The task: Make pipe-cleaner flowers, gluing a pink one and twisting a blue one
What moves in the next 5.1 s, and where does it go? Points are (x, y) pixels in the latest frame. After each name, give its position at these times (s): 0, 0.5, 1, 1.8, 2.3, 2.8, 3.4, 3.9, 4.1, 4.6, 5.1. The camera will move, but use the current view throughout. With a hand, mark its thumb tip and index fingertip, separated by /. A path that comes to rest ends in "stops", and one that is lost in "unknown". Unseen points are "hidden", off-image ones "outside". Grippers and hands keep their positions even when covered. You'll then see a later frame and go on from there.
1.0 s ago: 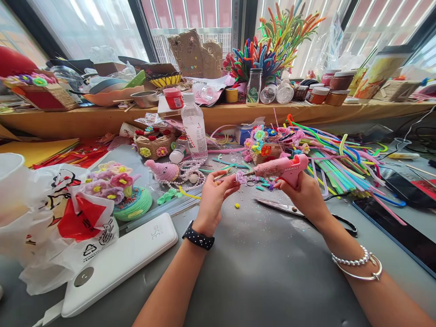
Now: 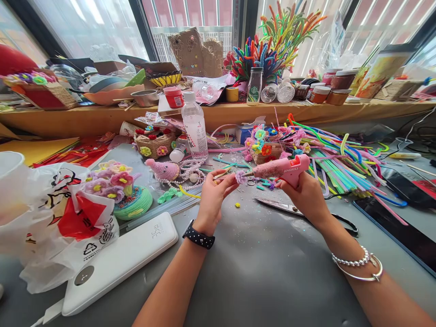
lilac-pink pipe-cleaner flower: (240, 177) (240, 176) (240, 177) (241, 178) (242, 178) (241, 177) (239, 175) (233, 169) (222, 165) stops
left hand: (235, 175)/(225, 171) (234, 175)/(225, 171) (234, 175)/(224, 171) (235, 174)/(224, 170) (236, 175)/(224, 169) (235, 173)/(223, 169) (233, 173)/(222, 169) (225, 169)/(215, 165) (215, 165)/(206, 163) (213, 165)/(205, 165) (217, 167)/(208, 165)
right hand: (280, 182)/(290, 186) (280, 182)/(285, 183) (282, 182)/(287, 184) (283, 182)/(287, 179) (284, 182)/(286, 176) (285, 182)/(294, 185) (284, 181)/(287, 180) (274, 181)/(284, 179) (274, 179)/(283, 175) (278, 175)/(287, 187) (278, 175)/(283, 188)

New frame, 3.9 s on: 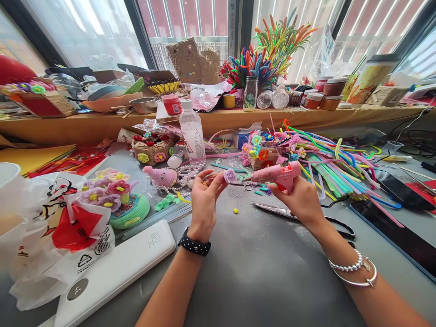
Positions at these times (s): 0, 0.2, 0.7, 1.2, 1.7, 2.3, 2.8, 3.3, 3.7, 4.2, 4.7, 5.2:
pink hot glue gun: (279, 174) (274, 176) (273, 176) (275, 181) (282, 180) (293, 184) stops
lilac-pink pipe-cleaner flower: (230, 175) (219, 172) (216, 171) (218, 173) (220, 173) (222, 175) (227, 178) (228, 179) (231, 180) (240, 188) (249, 194) (249, 195)
small yellow flower center: (236, 211) (236, 211) (236, 211) (236, 211) (236, 211) (236, 211) (240, 212) (244, 213) (248, 205) (253, 194) stops
left hand: (222, 175)/(212, 171) (213, 171)/(203, 170) (211, 172)/(203, 171) (214, 174)/(206, 172) (215, 174)/(207, 172) (218, 175)/(209, 172) (221, 177)/(213, 174) (222, 178)/(214, 174) (226, 179)/(217, 175) (235, 184)/(228, 178) (246, 192)/(236, 184) (246, 192)/(237, 184)
right hand: (271, 186)/(280, 184) (271, 184)/(280, 180) (275, 180)/(283, 192) (275, 181)/(280, 193) (286, 180)/(290, 192) (250, 205)/(243, 204) (241, 212)/(236, 216) (248, 206)/(244, 209) (244, 214)/(245, 215) (255, 195)/(256, 195) stops

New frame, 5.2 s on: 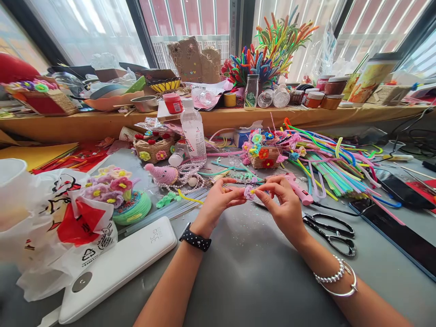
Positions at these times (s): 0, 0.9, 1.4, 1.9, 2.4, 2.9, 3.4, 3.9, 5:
lilac-pink pipe-cleaner flower: (249, 193) (249, 193) (249, 193) (246, 190) (247, 184) (251, 188) (247, 184) (244, 179) (242, 178)
left hand: (246, 189)/(237, 182) (246, 190)/(236, 182) (247, 190)/(237, 182) (243, 184)/(231, 177) (243, 182)/(228, 167) (246, 185)/(233, 167) (242, 184)/(232, 167) (247, 199)/(260, 186) (239, 184)/(240, 178)
right hand: (258, 192)/(256, 191) (255, 193)/(254, 193) (255, 193)/(253, 193) (261, 193)/(257, 191) (256, 192)/(253, 194) (256, 191)/(254, 193) (262, 186)/(259, 188) (263, 189)/(246, 212) (242, 202)/(244, 209)

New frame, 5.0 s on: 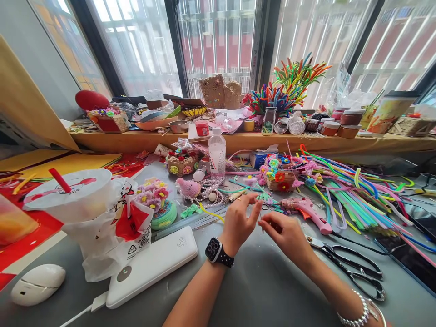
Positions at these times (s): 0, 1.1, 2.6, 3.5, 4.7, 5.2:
lilac-pink pipe-cleaner flower: (262, 198) hidden hidden hidden hidden (230, 188)
cream-colored lighter: (236, 195) (239, 193) (237, 170) (256, 174) (279, 177) (296, 174)
left hand: (259, 204)/(259, 198) (212, 190)/(218, 187) (233, 198)/(239, 196) (230, 192)/(231, 192) (235, 196)/(236, 196) (229, 187)/(229, 184)
right hand: (261, 221)/(262, 228) (243, 192)/(238, 191) (222, 178)/(223, 178) (241, 174)/(238, 178) (267, 176)/(266, 179) (281, 179)/(289, 186)

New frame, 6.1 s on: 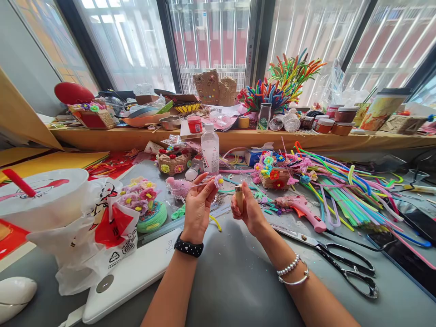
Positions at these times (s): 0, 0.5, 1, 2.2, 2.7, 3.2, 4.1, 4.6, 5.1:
lilac-pink pipe-cleaner flower: (219, 182) (220, 182) (225, 182) (227, 184) (228, 184) (229, 184) (230, 185) (230, 185) (226, 183)
small yellow flower center: (221, 181) (224, 181) (227, 181) (230, 183) (231, 183) (232, 184) (233, 185) (233, 185) (227, 183)
cream-colored lighter: (239, 197) (239, 196) (239, 195) (238, 195) (238, 196) (239, 195) (239, 195) (239, 195) (252, 194)
left hand: (213, 182)/(207, 175) (218, 185)/(215, 180) (220, 186)/(220, 180) (222, 186)/(221, 181) (223, 186)/(221, 181) (224, 187)/(223, 181) (225, 187)/(224, 181) (225, 187)/(224, 181) (219, 185)/(218, 180)
right hand: (244, 182)/(236, 207) (241, 182)/(239, 206) (241, 183)/(240, 206) (241, 184)/(241, 206) (240, 184)/(240, 207) (241, 184)/(241, 206) (242, 184)/(241, 206) (242, 184)/(241, 207) (265, 183)/(244, 197)

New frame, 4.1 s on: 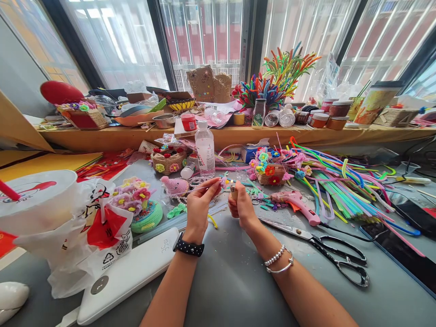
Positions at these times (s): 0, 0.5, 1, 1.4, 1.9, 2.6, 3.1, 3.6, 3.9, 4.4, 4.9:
lilac-pink pipe-cleaner flower: (224, 183) (224, 183) (220, 181) (220, 177) (212, 173) (234, 184) (249, 185) (239, 190) (239, 188) (304, 139) (282, 141)
small yellow flower center: (227, 183) (227, 183) (221, 181) (222, 176) (227, 179) (234, 183) (250, 183) (243, 186) (239, 187) (305, 137) (282, 140)
cream-colored lighter: (234, 193) (234, 193) (247, 190) (235, 189) (232, 195) hidden hidden hidden hidden (236, 198) (236, 198)
left hand: (219, 185)/(218, 179) (219, 185)/(218, 179) (213, 182)/(212, 178) (209, 182)/(209, 180) (217, 184)/(219, 176) (233, 193)/(231, 188) (243, 201)/(243, 199) (242, 199)/(242, 199) (240, 197)/(243, 197) (232, 191)/(224, 179) (230, 192)/(225, 182)
right hand: (236, 181)/(236, 203) (236, 181)/(236, 204) (259, 180)/(239, 194) (237, 198)/(233, 194) (239, 188)/(234, 191) (238, 195)/(237, 192) (244, 190)/(241, 192) (242, 191)/(238, 192) (241, 195)/(238, 197) (292, 150)/(292, 153) (280, 148)/(280, 150)

